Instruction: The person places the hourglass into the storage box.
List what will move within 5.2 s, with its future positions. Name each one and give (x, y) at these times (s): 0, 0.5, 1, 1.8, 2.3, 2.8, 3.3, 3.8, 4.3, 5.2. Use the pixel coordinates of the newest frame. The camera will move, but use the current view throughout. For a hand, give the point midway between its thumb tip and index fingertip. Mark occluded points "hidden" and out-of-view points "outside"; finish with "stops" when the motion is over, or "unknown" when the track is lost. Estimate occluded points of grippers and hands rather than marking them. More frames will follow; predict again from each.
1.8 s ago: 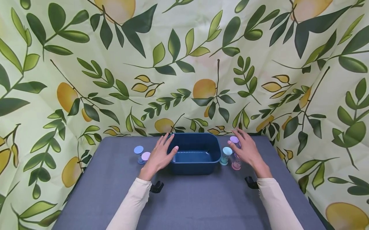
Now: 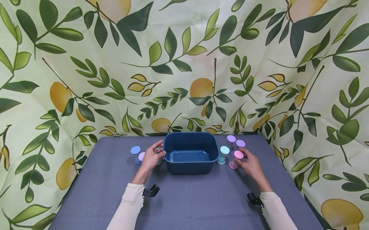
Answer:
pink hourglass: (236, 160) (236, 159) (239, 153) (231, 139) (217, 139) (205, 140) (193, 141) (182, 143) (178, 145) (177, 150)
right hand: (241, 156) (241, 155) (244, 149) (235, 134) (219, 133) (207, 134) (193, 135) (182, 139) (179, 141) (177, 147)

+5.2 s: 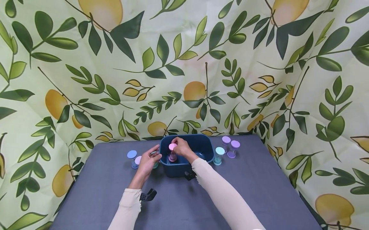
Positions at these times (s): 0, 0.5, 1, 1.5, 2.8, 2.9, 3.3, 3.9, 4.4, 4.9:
right hand: (173, 149) (172, 149) (172, 150) (176, 144) (205, 140) (208, 140) (223, 139) (238, 139) (240, 142) (240, 144)

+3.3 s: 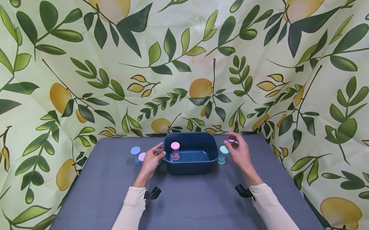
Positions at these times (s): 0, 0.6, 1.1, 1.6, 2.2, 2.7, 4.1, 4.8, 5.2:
purple hourglass: (238, 149) (238, 149) (238, 149) (237, 149) (237, 149) (239, 150) (244, 148) (240, 141) (232, 136)
right hand: (229, 138) (244, 139) (246, 142) (245, 143) (243, 144) (245, 145) (249, 143) (246, 135) (238, 131)

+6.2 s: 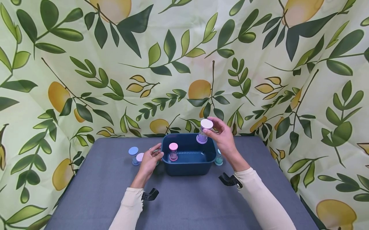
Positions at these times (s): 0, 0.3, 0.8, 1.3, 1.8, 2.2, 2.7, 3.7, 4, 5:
purple hourglass: (204, 132) (198, 131) (191, 132) (187, 138) (185, 143) (184, 148) stops
right hand: (208, 125) (200, 124) (192, 126) (188, 132) (185, 139) (184, 144) (184, 148) (186, 145) (191, 142) (202, 137)

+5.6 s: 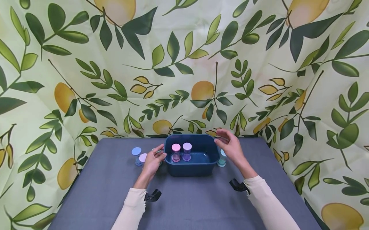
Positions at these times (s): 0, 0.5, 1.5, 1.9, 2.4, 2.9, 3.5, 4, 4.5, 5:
mint green hourglass: (223, 158) (223, 158) (223, 158) (223, 158) (223, 158) (223, 158) (225, 155) (227, 149) (228, 143) (222, 139)
right hand: (218, 136) (228, 140) (230, 150) (228, 153) (227, 154) (227, 154) (229, 150) (231, 144) (232, 138) (227, 133)

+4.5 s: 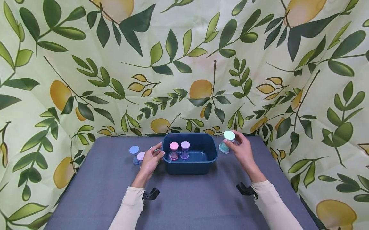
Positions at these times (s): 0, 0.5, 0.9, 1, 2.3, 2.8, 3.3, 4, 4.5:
mint green hourglass: (227, 142) (221, 137) (215, 137) (212, 137) (198, 141) (196, 141) (197, 144) (195, 148) (195, 150)
right hand: (229, 136) (225, 132) (218, 132) (214, 133) (199, 137) (198, 138) (198, 140) (197, 145) (196, 148)

